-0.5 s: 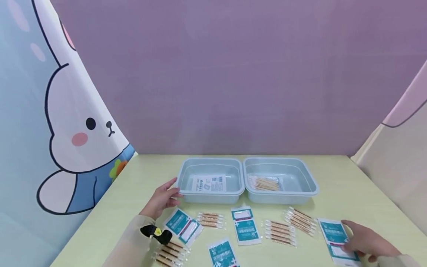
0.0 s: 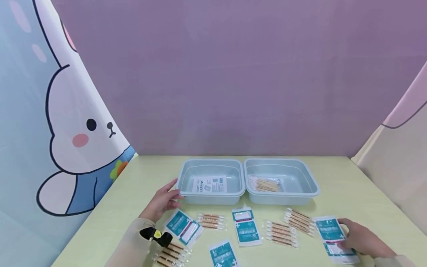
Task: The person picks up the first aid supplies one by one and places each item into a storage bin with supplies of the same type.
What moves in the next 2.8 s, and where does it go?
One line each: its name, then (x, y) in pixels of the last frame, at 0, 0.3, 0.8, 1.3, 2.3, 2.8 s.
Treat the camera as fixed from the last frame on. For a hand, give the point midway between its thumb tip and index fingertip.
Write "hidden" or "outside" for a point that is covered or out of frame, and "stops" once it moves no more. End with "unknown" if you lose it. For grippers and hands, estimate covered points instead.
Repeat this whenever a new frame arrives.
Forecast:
teal and white dressing packet: (336, 240) (335, 234) (339, 225) (316, 205) (277, 189) hidden
right hand: (338, 236) (337, 230) (344, 217) (323, 201) (280, 184) unknown

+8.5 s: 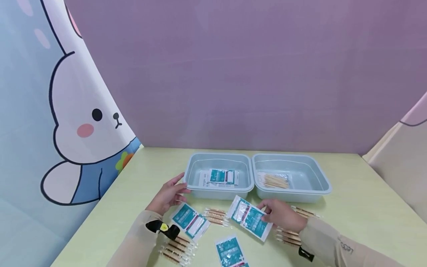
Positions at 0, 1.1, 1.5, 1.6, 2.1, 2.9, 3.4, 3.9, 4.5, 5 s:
teal and white dressing packet: (250, 218) (226, 182) (220, 166) (221, 166) (219, 167) (216, 172) (218, 171) (219, 169) (222, 182) (222, 182)
right hand: (257, 217) (236, 179) (229, 163) (229, 161) (225, 162) (221, 165) (224, 163) (226, 158) (226, 165) (233, 195)

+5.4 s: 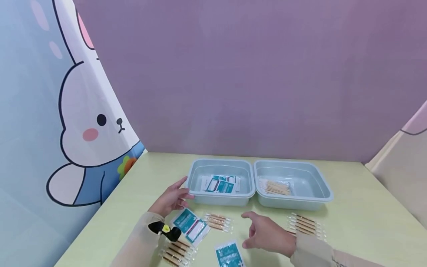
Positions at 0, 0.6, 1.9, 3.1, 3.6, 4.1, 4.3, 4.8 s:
teal and white dressing packet: (230, 258) (230, 258) (232, 255) (231, 229) (216, 205) (217, 190) (217, 181) (213, 172)
right hand: (241, 231) (238, 259) (236, 261) (242, 223) (228, 199) (228, 185) (228, 176) (221, 167)

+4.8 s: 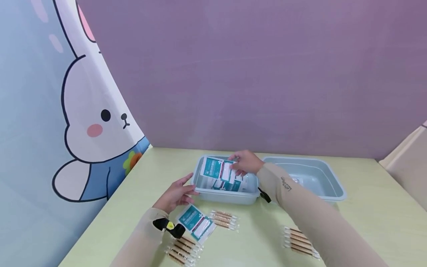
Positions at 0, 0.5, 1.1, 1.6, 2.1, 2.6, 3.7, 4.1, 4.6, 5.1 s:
teal and white dressing packet: (220, 169) (225, 167) (230, 173) (229, 173) (222, 185) stops
teal and white dressing packet: (196, 222) (196, 222) (196, 222) (196, 222) (196, 222) (196, 222) (192, 225) (193, 225) (202, 228) (215, 231)
right hand: (228, 164) (230, 161) (237, 164) (236, 162) (230, 159) (208, 192) (195, 227) (197, 225) (209, 229) (225, 228)

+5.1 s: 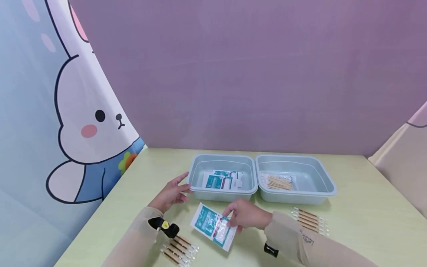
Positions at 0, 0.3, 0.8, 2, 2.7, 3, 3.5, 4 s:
teal and white dressing packet: (213, 226) (219, 222) (226, 186) (221, 165) (221, 167) (223, 170) (219, 180) (219, 180)
right hand: (223, 223) (230, 216) (236, 182) (228, 156) (226, 160) (229, 162) (239, 155) (306, 160)

